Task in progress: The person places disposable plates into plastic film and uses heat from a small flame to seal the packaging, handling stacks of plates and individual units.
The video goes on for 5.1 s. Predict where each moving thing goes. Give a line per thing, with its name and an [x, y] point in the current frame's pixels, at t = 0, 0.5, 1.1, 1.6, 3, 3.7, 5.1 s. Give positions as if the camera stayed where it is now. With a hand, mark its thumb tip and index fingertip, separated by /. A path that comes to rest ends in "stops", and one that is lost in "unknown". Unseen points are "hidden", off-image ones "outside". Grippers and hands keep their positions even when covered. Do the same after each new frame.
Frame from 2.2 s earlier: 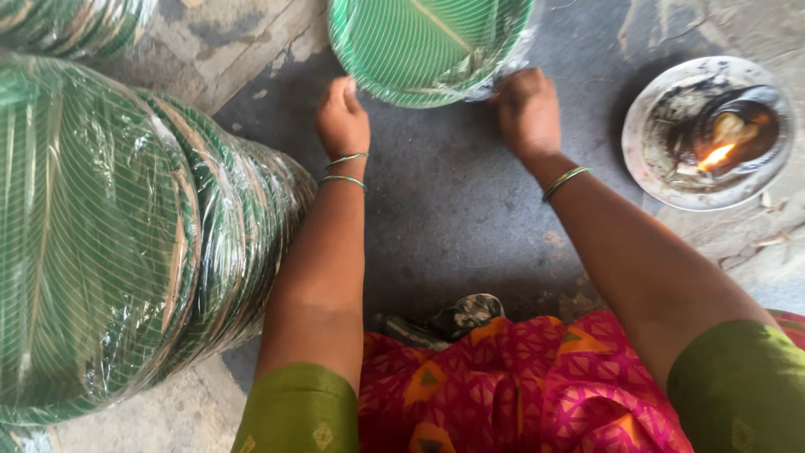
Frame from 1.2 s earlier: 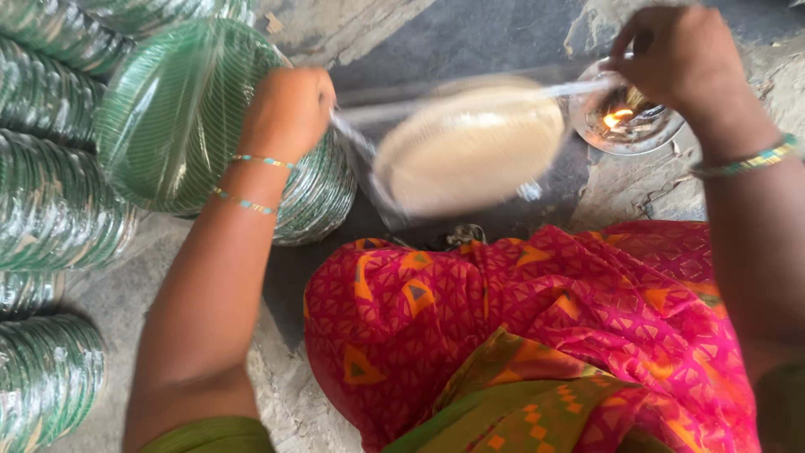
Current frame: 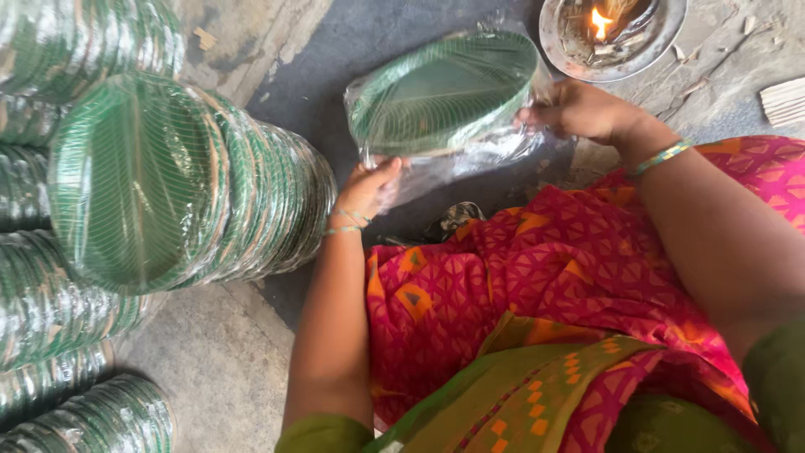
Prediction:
bundle of green paper plates in clear plastic film: [445, 98] [563, 212] [479, 143] [518, 121] [501, 171] [524, 135] [452, 96]
left hand: [399, 169]/[407, 171] [290, 164]/[294, 166] [391, 79]/[388, 74] [474, 23]/[468, 21] [355, 114]/[381, 112] [458, 146]/[432, 134] [406, 185]/[393, 179]
right hand: [526, 116]/[530, 125] [536, 94]/[531, 89] [536, 75]/[552, 60] [607, 55]/[628, 54] [474, 117]/[464, 100] [623, 54]/[620, 64] [565, 134]/[580, 129]

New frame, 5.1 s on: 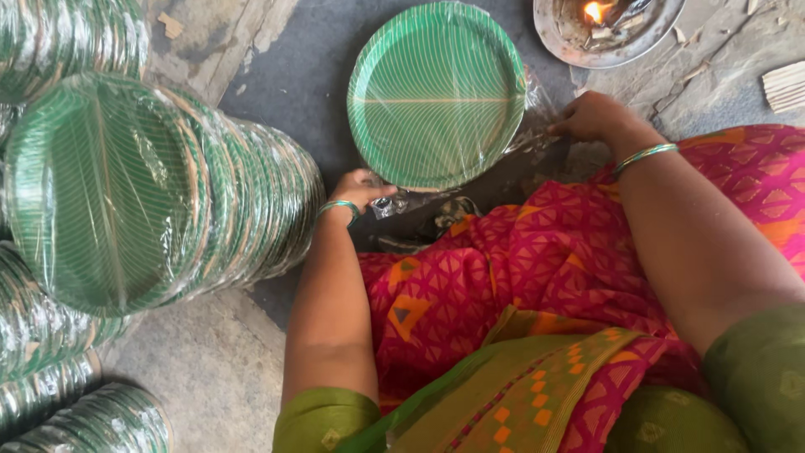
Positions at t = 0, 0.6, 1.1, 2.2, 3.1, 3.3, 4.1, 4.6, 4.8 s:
bundle of green paper plates in clear plastic film: [436, 98] [444, 142] [404, 65] [489, 127] [500, 131] [518, 112] [318, 147] [112, 225] [72, 252]
left hand: [395, 190]/[382, 184] [317, 191]/[317, 190] [287, 84]/[284, 74] [387, 80]/[385, 81] [395, 81]/[393, 81] [421, 123]/[419, 134] [292, 184]/[209, 161] [176, 297]/[112, 321] [165, 315]/[96, 344]
right hand: [551, 131]/[567, 124] [594, 124]/[588, 107] [531, 40]/[523, 49] [575, 50]/[594, 38] [548, 33]/[550, 40] [599, 21]/[597, 24] [417, 148]/[399, 87] [179, 226]/[145, 244] [196, 214]/[140, 231]

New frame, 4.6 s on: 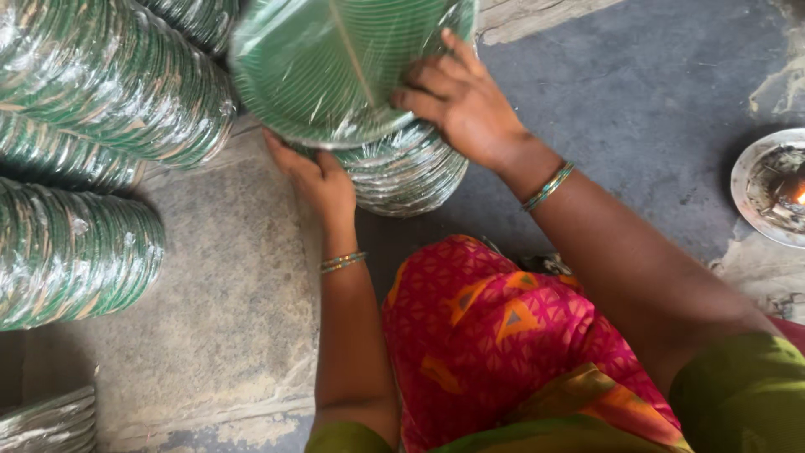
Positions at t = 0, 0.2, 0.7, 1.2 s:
bundle of green paper plates in clear plastic film: [352, 53] [333, 48] [389, 58] hidden
left hand: [319, 154]/[259, 129] [311, 162]/[248, 140] [680, 181]/[692, 115] [584, 268]/[579, 182]
right hand: [424, 103]/[393, 95] [447, 106]/[409, 81] outside outside

